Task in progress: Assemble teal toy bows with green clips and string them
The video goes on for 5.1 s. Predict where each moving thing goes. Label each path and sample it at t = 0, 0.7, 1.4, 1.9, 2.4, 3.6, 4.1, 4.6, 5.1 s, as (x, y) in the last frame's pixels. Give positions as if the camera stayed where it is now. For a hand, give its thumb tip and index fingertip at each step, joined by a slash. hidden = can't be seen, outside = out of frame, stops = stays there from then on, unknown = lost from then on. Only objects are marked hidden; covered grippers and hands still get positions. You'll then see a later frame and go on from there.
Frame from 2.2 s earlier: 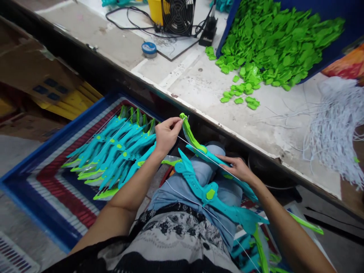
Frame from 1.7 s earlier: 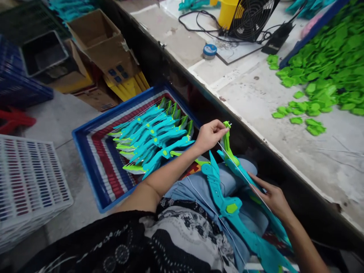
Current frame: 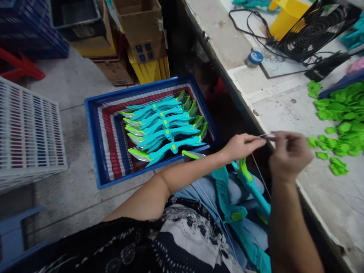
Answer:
teal toy bow with green tips: (259, 199) (279, 226) (288, 219) (294, 244) (275, 225) (274, 230) stops
teal toy bow with green tips: (236, 216) (236, 216) (236, 216) (236, 216) (236, 216) (235, 233) stops
white string: (259, 171) (289, 232) (326, 263) outside hidden hidden hidden hidden hidden
white string: (222, 224) (222, 224) (222, 224) (222, 224) hidden (217, 223) (221, 229) (217, 225) (236, 147)
left hand: (262, 142)/(263, 147) (262, 140)/(261, 141) (267, 147)/(267, 146) (269, 154)/(263, 154) (200, 165)/(196, 167) (206, 158)/(203, 158) (212, 159)/(208, 151) (211, 159)/(207, 152) (209, 158)/(214, 159)
right hand: (280, 131)/(272, 132) (263, 140)/(260, 137) (267, 143)/(262, 143) (270, 155)/(263, 156) (230, 166)/(225, 161) (209, 176)/(209, 165) (208, 172)/(208, 162) (210, 157)/(209, 157) (256, 131)/(246, 133)

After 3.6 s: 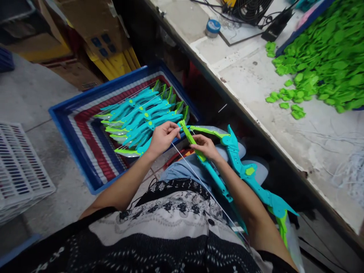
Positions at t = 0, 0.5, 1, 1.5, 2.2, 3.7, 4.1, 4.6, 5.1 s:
teal toy bow with green tips: (249, 173) (249, 173) (249, 173) (249, 173) (249, 173) (249, 173) (250, 176) (247, 162) (251, 163)
teal toy bow with green tips: (219, 184) (219, 187) (216, 183) (217, 183) (216, 177) (226, 195) (231, 192) (238, 200) (244, 196)
white string: hidden hidden hidden hidden hidden hidden (221, 171) (222, 123) (237, 159)
white string: (199, 178) (202, 181) (199, 179) (205, 111) (211, 175) (200, 169) (197, 178) (200, 170) hidden
left hand: (181, 128)/(180, 131) (185, 126)/(183, 123) (184, 126)/(182, 124) (184, 128)/(189, 128) (187, 112)/(184, 114) (188, 128)/(189, 127) (192, 177)/(202, 181) (218, 182)/(226, 184) (239, 213)/(249, 219)
right hand: (190, 147)/(190, 139) (189, 144)/(189, 136) (184, 127)/(184, 128) (221, 93)/(214, 99) (189, 112)/(187, 114) (199, 128)/(196, 130) (236, 168)/(244, 161) (246, 168)/(245, 159) (245, 163)/(246, 156)

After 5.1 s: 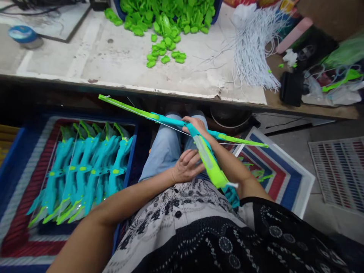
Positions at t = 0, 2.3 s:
teal toy bow with green tips: (183, 125) (39, 176)
teal toy bow with green tips: (202, 150) (48, 182)
left hand: (202, 167)/(211, 164) (52, 182)/(41, 187)
right hand: (183, 127)/(180, 121) (151, 127)/(154, 124)

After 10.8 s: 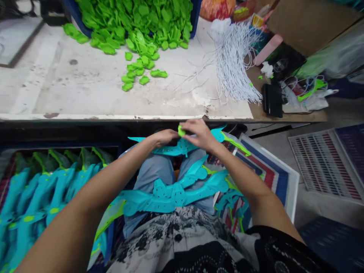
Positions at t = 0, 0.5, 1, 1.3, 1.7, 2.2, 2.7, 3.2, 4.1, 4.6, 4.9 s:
small green clip: (181, 131) (183, 146) (183, 146) (182, 146) (181, 146) (180, 147) (180, 147) (179, 146) (179, 146) (183, 145) hidden
white string: hidden hidden hidden hidden (199, 76) (235, 129) (241, 138) (235, 137) (236, 134) (220, 155) (200, 182)
left hand: (185, 136)/(182, 140) (188, 143)/(185, 143) (182, 144)/(182, 136) (176, 154)/(184, 142) (180, 157)/(185, 139) (222, 161)/(221, 156) (239, 171)/(240, 171) (240, 170)/(244, 171) (242, 168)/(241, 168) unknown
right hand: (182, 133)/(178, 126) (184, 149)/(183, 145) (183, 151)/(184, 139) (187, 107)/(183, 106) (189, 97)/(186, 98) (243, 152)/(243, 151) (253, 167)/(253, 168) (250, 169)/(247, 170) (244, 169)/(247, 164) (246, 163)/(252, 154) (177, 159)/(172, 151)

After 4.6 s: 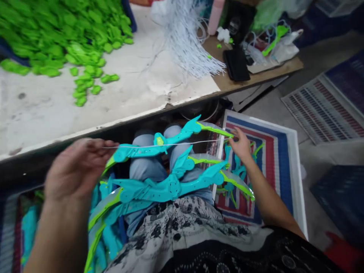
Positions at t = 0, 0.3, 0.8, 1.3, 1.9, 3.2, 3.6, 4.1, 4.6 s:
teal toy bow with green tips: (160, 143) (161, 143) (164, 135) (157, 135) (157, 135) (161, 142) (164, 141) stops
white string: (187, 137) (160, 169) (112, 165) (101, 161) (100, 161) (96, 168) (120, 175) (121, 178) (130, 175)
right hand: (227, 137)/(232, 126) (151, 155)/(145, 149) (146, 141)/(132, 139) (144, 142)/(133, 138) (144, 142)/(132, 139) outside (8, 173)/(24, 173) outside (4, 171)/(18, 173)

